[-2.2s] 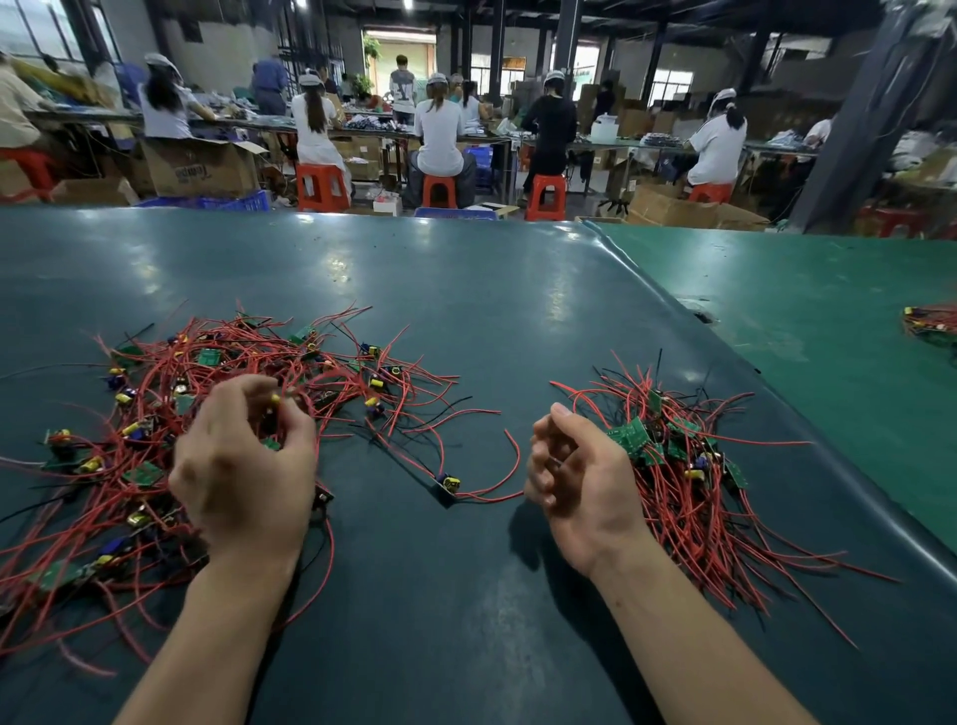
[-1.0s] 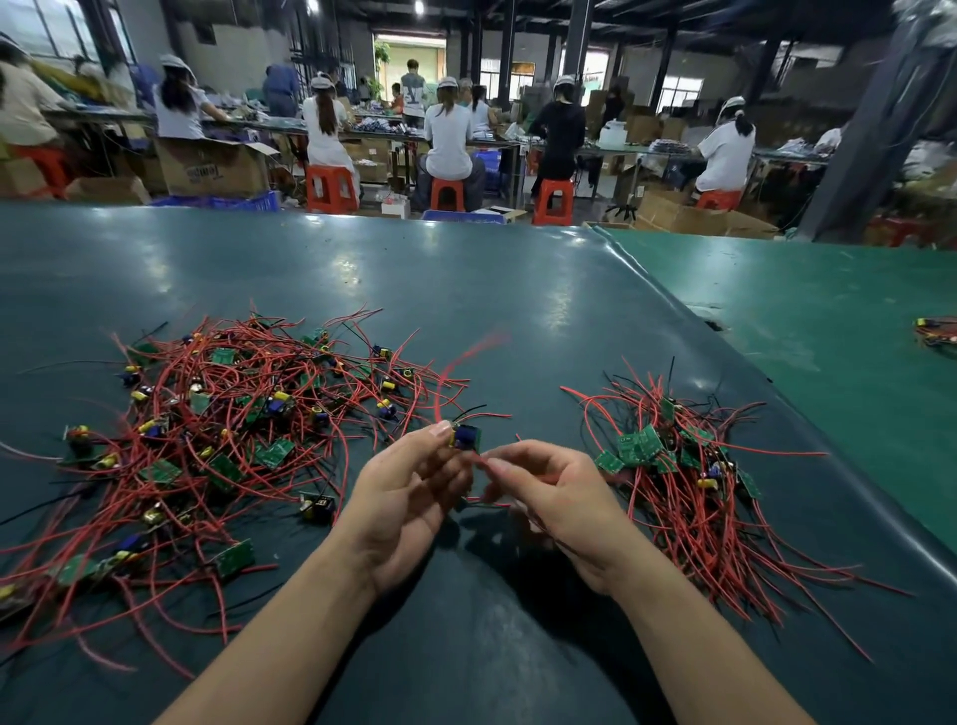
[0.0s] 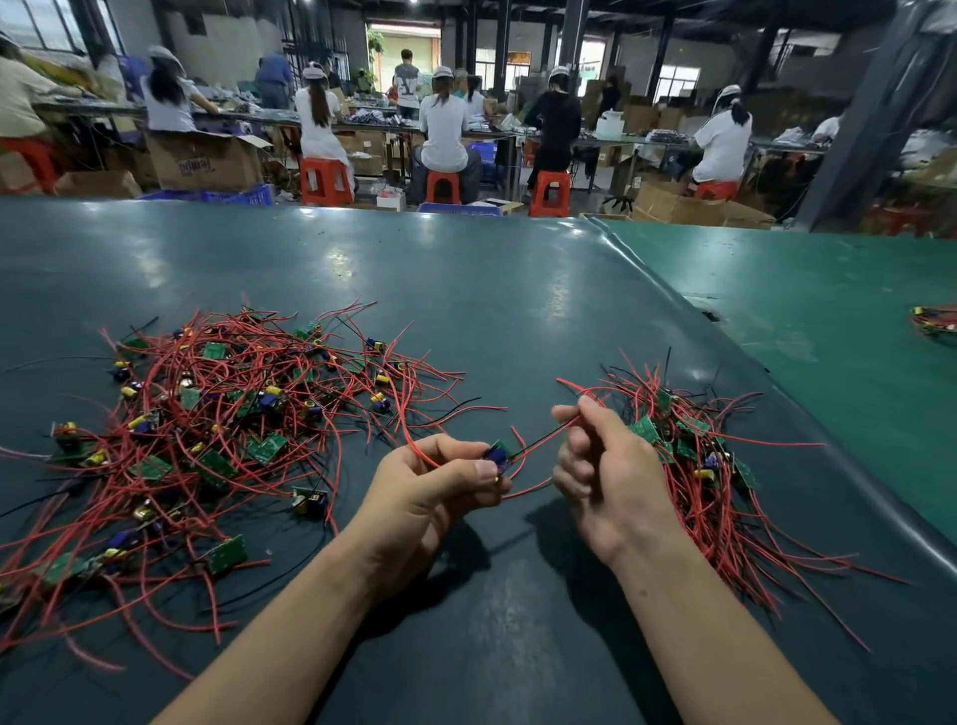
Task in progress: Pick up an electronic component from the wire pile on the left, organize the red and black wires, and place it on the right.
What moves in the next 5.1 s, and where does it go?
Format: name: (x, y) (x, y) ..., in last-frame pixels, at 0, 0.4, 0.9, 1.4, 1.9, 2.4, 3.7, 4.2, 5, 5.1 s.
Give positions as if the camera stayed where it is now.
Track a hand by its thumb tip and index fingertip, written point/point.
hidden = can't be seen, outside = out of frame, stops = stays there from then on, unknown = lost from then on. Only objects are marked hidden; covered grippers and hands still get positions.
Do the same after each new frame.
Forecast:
small circuit board with red and black wires: (496, 457) (498, 469) (492, 452) (476, 448) (434, 437) (494, 478) (503, 514) (488, 499) (486, 476) (477, 448)
left hand: (496, 482)/(492, 464) (491, 494)/(484, 479) (489, 477)/(483, 458) (486, 478)/(470, 449) (441, 411)/(442, 421) (516, 470)/(497, 486) (523, 507)/(476, 516) (515, 483)/(476, 494) (503, 459)/(483, 473) (481, 441)/(477, 445)
right hand: (574, 400)/(556, 416) (587, 396)/(595, 418) (501, 429)/(488, 450) (611, 388)/(592, 411) (513, 417)/(491, 435) (491, 451)/(486, 458) (587, 403)/(587, 395) (609, 383)/(638, 355) (615, 390)/(595, 406) (535, 397)/(514, 454)

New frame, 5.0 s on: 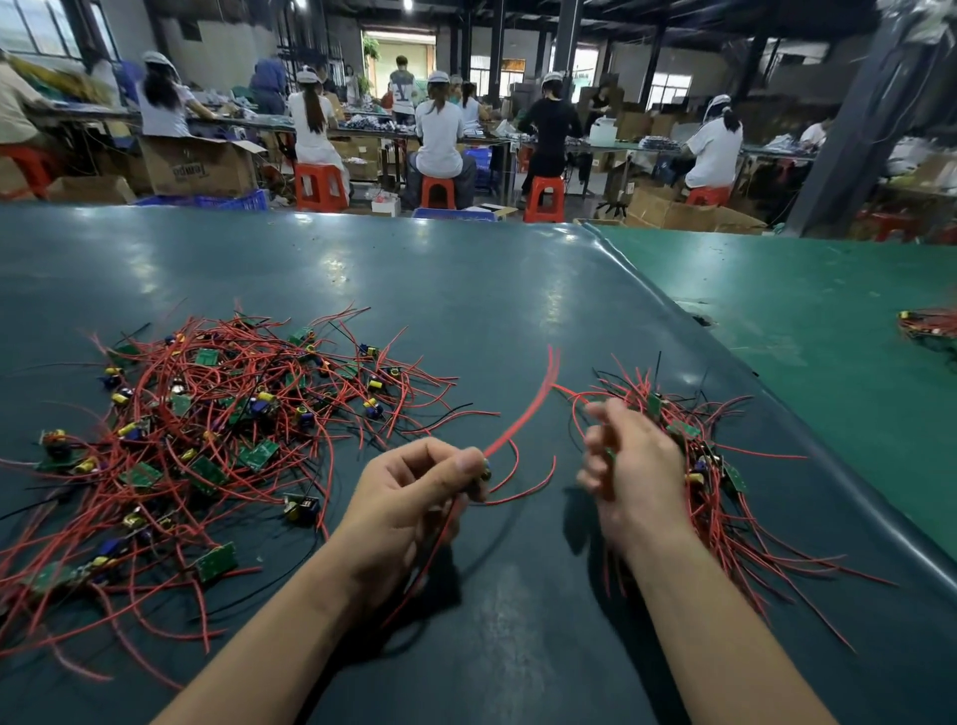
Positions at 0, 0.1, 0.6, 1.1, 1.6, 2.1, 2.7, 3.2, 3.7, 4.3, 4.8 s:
small circuit board with red and black wires: (477, 481) (468, 454) (532, 408) hidden hidden hidden hidden hidden hidden hidden hidden
small circuit board with red and black wires: (304, 419) (304, 419) (304, 419) (304, 419) (304, 419) (352, 400) (522, 432) (484, 444) (491, 451) (490, 451) (465, 449)
left hand: (493, 464)/(474, 478) (472, 447)/(468, 451) (428, 421)/(435, 421) (482, 501)/(489, 468) (336, 470)/(320, 444) (371, 407)/(375, 421) (465, 458)/(498, 488) (476, 451)/(487, 459) (483, 460)/(486, 472) (483, 454)/(485, 455) (452, 426)/(445, 474)
right hand: (606, 395)/(586, 411) (526, 403)/(506, 459) (534, 409)/(538, 454) (587, 388)/(557, 420) (562, 396)/(540, 435) (519, 421)/(510, 450) (534, 412)/(503, 417) (493, 431)/(467, 434) (491, 433)/(473, 443) (487, 440)/(478, 454) (489, 445)/(475, 444)

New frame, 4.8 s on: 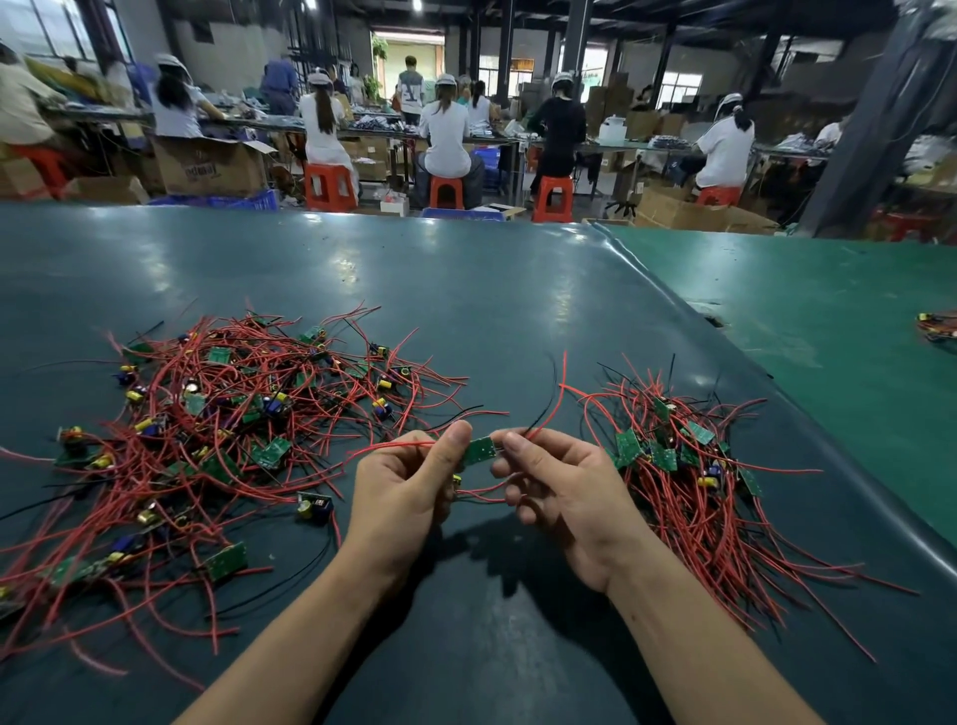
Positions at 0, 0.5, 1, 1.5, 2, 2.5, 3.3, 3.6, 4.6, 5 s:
small circuit board with red and black wires: (477, 450) (487, 448) (475, 454) (495, 472) (503, 489) (485, 471) (493, 497) (503, 503) (490, 471) (435, 433)
left hand: (464, 426)/(456, 475) (488, 462)/(482, 444) (494, 460)/(487, 447) (517, 483)/(506, 472) (527, 494)/(515, 490) (507, 478)/(499, 466) (526, 509)/(513, 486) (534, 511)/(518, 492) (512, 475)/(506, 460) (436, 425)/(443, 426)
right hand: (501, 446)/(486, 445) (504, 439)/(494, 436) (494, 437)/(489, 465) (506, 434)/(499, 453) (584, 406)/(569, 425) (516, 424)/(499, 453) (529, 421)/(515, 454) (516, 428)/(505, 464) (522, 425)/(516, 444) (601, 396)/(596, 408)

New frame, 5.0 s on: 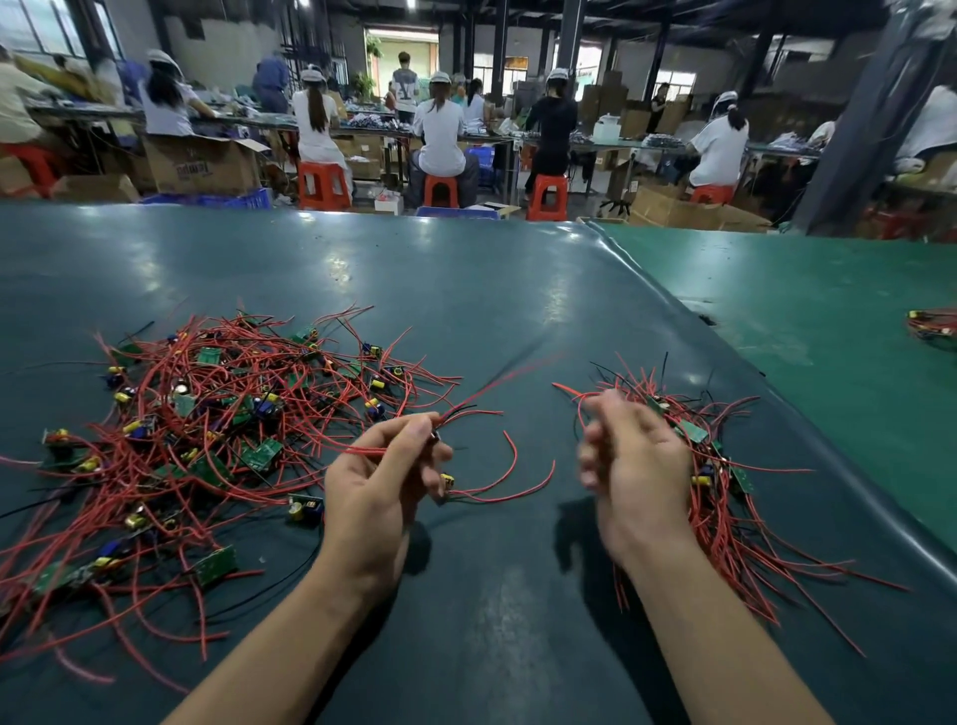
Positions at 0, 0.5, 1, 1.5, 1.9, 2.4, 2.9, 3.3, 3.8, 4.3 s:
small circuit board with red and black wires: (428, 433) (506, 419) hidden hidden hidden hidden hidden hidden hidden hidden
small circuit board with red and black wires: (262, 454) (262, 454) (304, 444) (350, 433) (389, 424) (467, 434) (459, 432) (486, 480) (484, 505) (478, 546)
left hand: (429, 425)/(436, 426) (443, 420)/(451, 433) (346, 451)/(322, 438) (315, 441)/(290, 444) (412, 425)/(398, 390) (465, 452)/(426, 393) (448, 433)/(462, 422) (483, 460)/(491, 459) (496, 488)/(503, 492) (509, 533)/(482, 530)
right hand: (595, 395)/(589, 407) (517, 421)/(513, 414) (555, 400)/(531, 431) (544, 410)/(524, 436) (498, 424)/(475, 457) (486, 436)/(467, 457) (482, 462)/(474, 441) (496, 434)/(479, 446) (525, 423)/(499, 446) (582, 401)/(557, 419)

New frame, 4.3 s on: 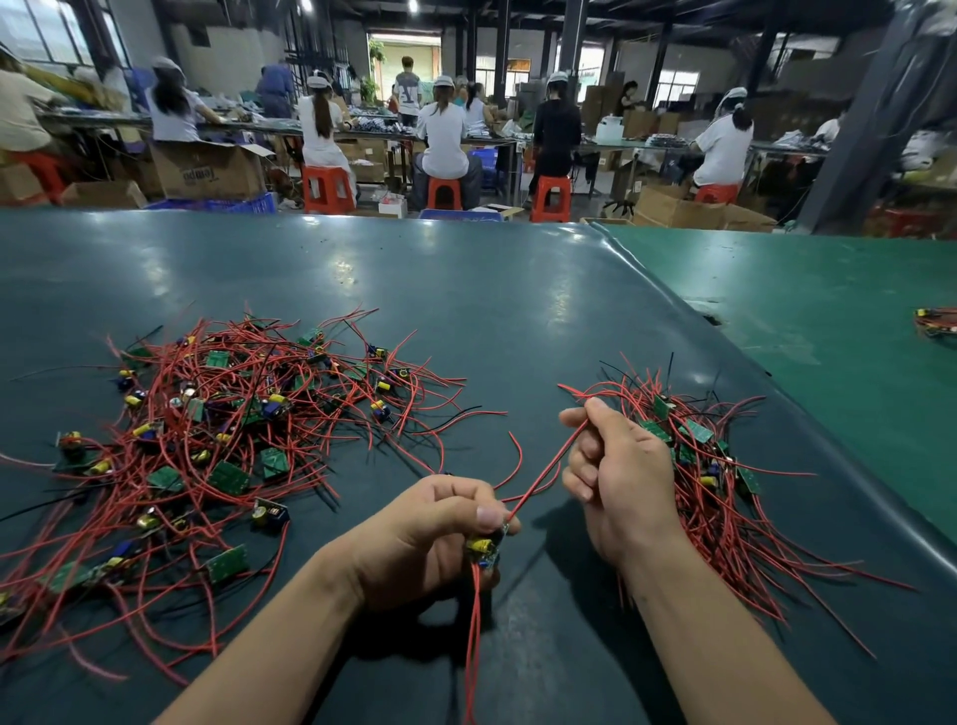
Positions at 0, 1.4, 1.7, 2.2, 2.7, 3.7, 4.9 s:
small circuit board with red and black wires: (483, 547) (465, 440) (478, 447) (495, 455) (476, 452) (512, 433) hidden
small circuit board with red and black wires: (274, 462) (274, 462) (274, 462) (274, 462) (274, 462) (274, 462) (283, 442)
left hand: (514, 534)/(487, 531) (458, 437)/(453, 424) (481, 469)/(468, 445) (501, 479)/(454, 467) (476, 473)/(421, 463) (435, 406)/(462, 453) (290, 451)/(267, 414)
right hand: (586, 402)/(561, 420) (485, 455)/(474, 423) (507, 427)/(482, 436) (560, 403)/(548, 418) (661, 387)/(649, 403) (501, 431)/(506, 471) (592, 400)/(563, 438)

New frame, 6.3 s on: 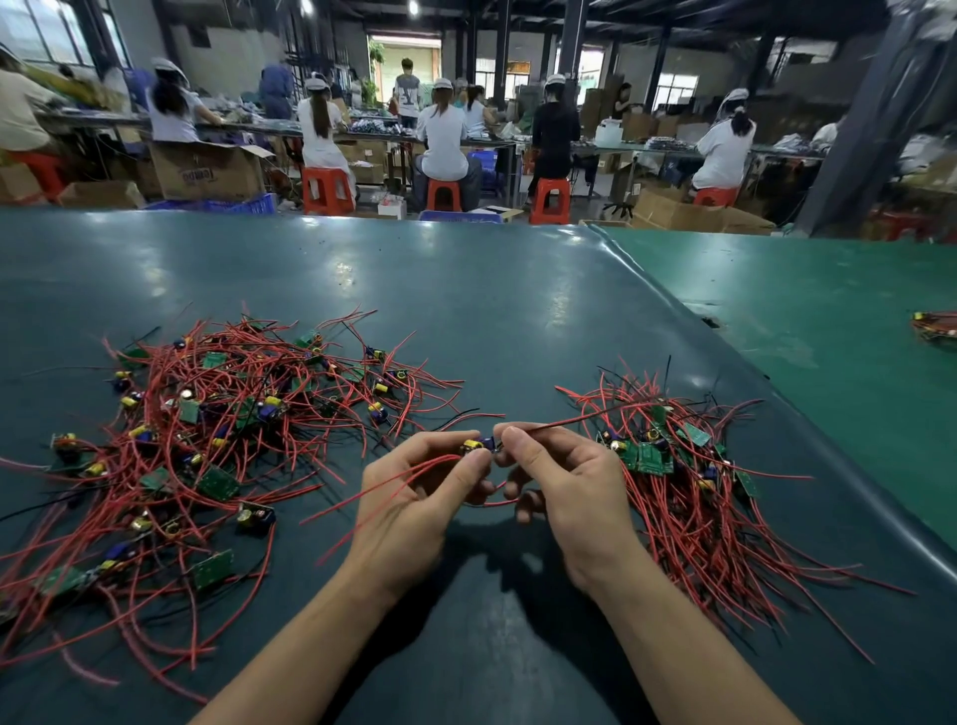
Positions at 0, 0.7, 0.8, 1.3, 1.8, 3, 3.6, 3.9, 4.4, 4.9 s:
small circuit board with red and black wires: (480, 445) (462, 433) (390, 415) (450, 443) (444, 454) (457, 455) (488, 429) (679, 397) hidden hidden
left hand: (483, 461)/(481, 438) (461, 445)/(459, 435) (407, 422)/(402, 423) (464, 453)/(443, 437) (474, 458)/(454, 424) (464, 454)/(457, 428) (455, 456)/(474, 409) (439, 440)/(436, 400) (327, 457)/(308, 453) (350, 434)/(349, 412)
right hand: (503, 435)/(493, 439) (642, 388)/(620, 401) (678, 389)/(655, 402) (464, 478)/(459, 418) (483, 457)/(482, 458) (652, 387)/(618, 394) (499, 438)/(483, 442) (655, 396)/(629, 404) (571, 402)/(533, 432) (552, 410)/(522, 444)

